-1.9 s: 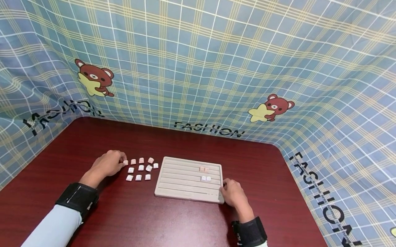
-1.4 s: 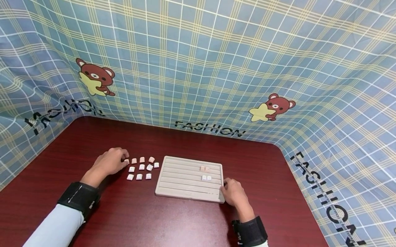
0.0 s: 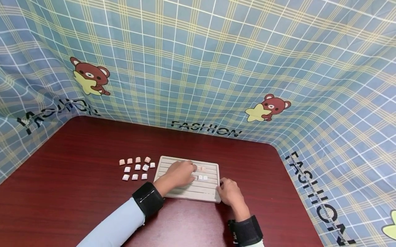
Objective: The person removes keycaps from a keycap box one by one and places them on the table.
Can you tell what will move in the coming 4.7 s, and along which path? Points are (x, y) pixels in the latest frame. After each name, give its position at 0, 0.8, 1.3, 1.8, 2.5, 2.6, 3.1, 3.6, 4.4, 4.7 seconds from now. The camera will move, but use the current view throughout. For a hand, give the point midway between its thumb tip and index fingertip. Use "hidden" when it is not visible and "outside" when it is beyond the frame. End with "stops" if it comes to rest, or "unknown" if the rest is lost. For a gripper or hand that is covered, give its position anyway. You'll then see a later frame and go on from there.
white keycap: (200, 178) (201, 178) (201, 177) (201, 177) (178, 171) (173, 170) (149, 167) (126, 166) (120, 168) (120, 169)
left hand: (195, 176) (199, 179) (198, 178) (197, 177) (176, 174) (171, 172) (147, 168) (125, 166) (117, 169) (119, 169)

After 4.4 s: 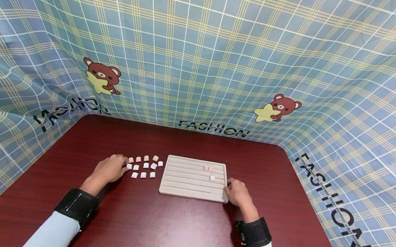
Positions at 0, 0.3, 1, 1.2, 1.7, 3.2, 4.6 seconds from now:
peach keycap: (206, 168) (206, 168) (206, 168) (206, 168) (206, 168) (207, 167) (137, 168)
left hand: (127, 167) (128, 167) (157, 162) (171, 163) (199, 166) (205, 169) (138, 169)

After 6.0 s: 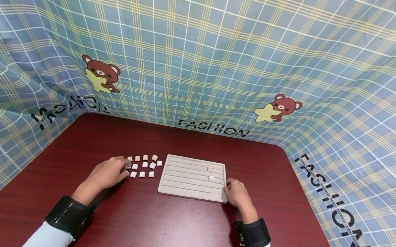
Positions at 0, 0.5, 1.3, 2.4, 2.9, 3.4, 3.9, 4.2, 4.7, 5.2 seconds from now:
white keycap: (212, 178) (212, 178) (212, 178) (213, 179) (213, 177) (196, 170) (170, 166) (160, 167) (158, 172) (157, 173)
left hand: (130, 171) (160, 170) (209, 176) (213, 178) (211, 177) (196, 171) (171, 166) (161, 169) (158, 173) (158, 173)

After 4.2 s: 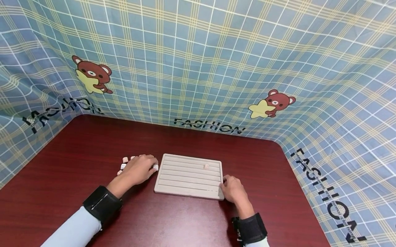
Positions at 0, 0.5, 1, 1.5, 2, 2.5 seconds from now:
left hand: (156, 168) (153, 173) (153, 173) (176, 169) (200, 170) (210, 166)

